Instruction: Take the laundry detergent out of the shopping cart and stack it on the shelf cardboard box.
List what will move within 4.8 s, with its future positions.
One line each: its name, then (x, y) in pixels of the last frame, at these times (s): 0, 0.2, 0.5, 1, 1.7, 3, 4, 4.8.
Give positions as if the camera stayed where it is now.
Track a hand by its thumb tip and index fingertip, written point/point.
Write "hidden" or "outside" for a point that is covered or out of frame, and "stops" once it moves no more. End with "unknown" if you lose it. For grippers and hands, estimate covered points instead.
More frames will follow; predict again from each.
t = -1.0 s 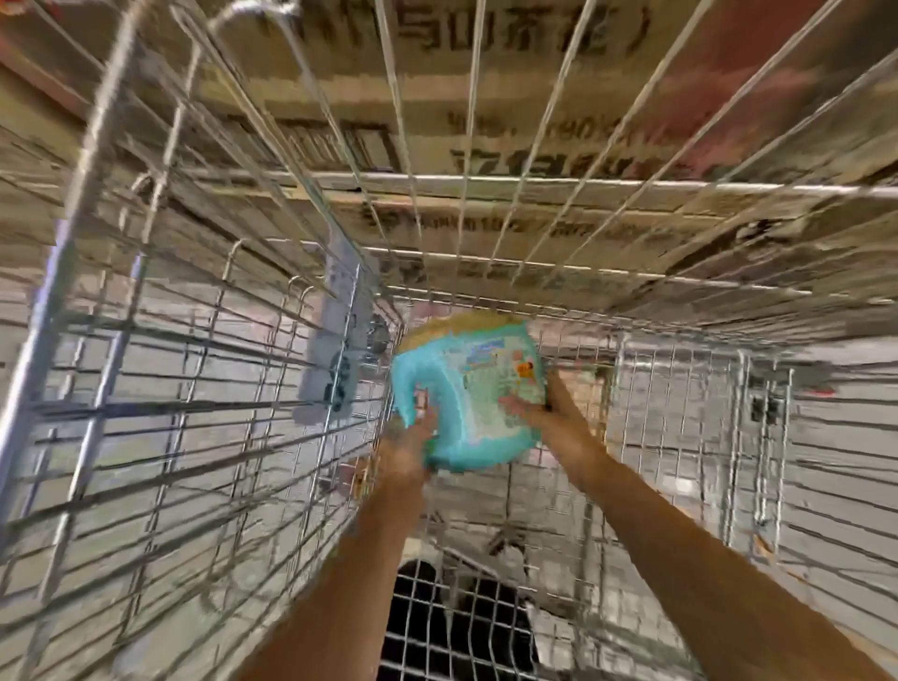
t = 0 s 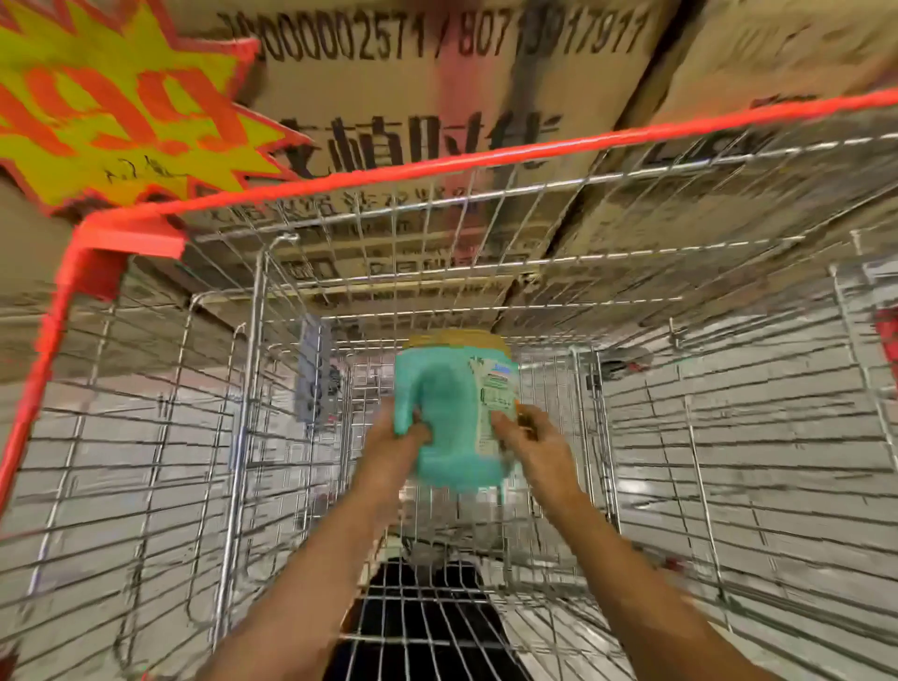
teal laundry detergent jug with gold lid: (455, 409) (443, 385) (464, 361) (473, 447) (478, 481) outside hidden hidden
left hand: (424, 433)/(421, 402) (409, 419)/(401, 387) (443, 443)/(388, 370) (361, 583)/(417, 409) (410, 618)/(350, 402) outside/(15, 680) unknown
right hand: (493, 412)/(495, 407) (465, 386)/(483, 373) (429, 414)/(505, 344) (518, 581)/(484, 454) (570, 653)/(563, 580) outside/(285, 594) unknown

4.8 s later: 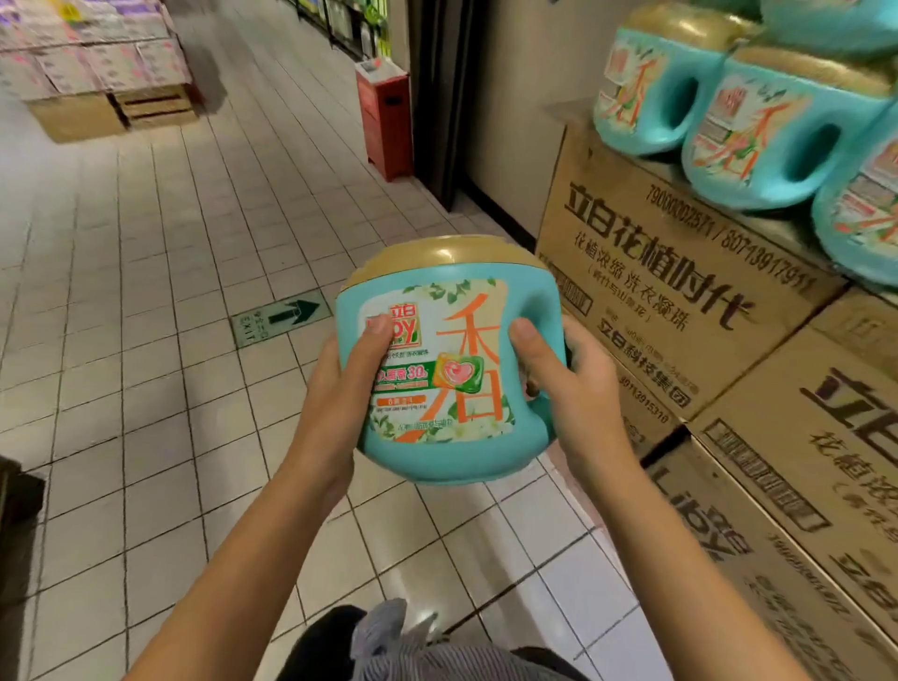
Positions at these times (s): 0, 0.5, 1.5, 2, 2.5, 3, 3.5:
teal laundry detergent jug with gold lid: (450, 359) (483, 144) outside outside outside stops
left hand: (401, 310)/(404, 317) (448, 79)/(454, 96) outside outside outside (613, 69)/(632, 23) (614, 74)/(634, 35)
right hand: (515, 326)/(510, 326) (496, 123)/(538, 118) outside outside outside (618, 75)/(666, 78) (626, 91)/(666, 74)

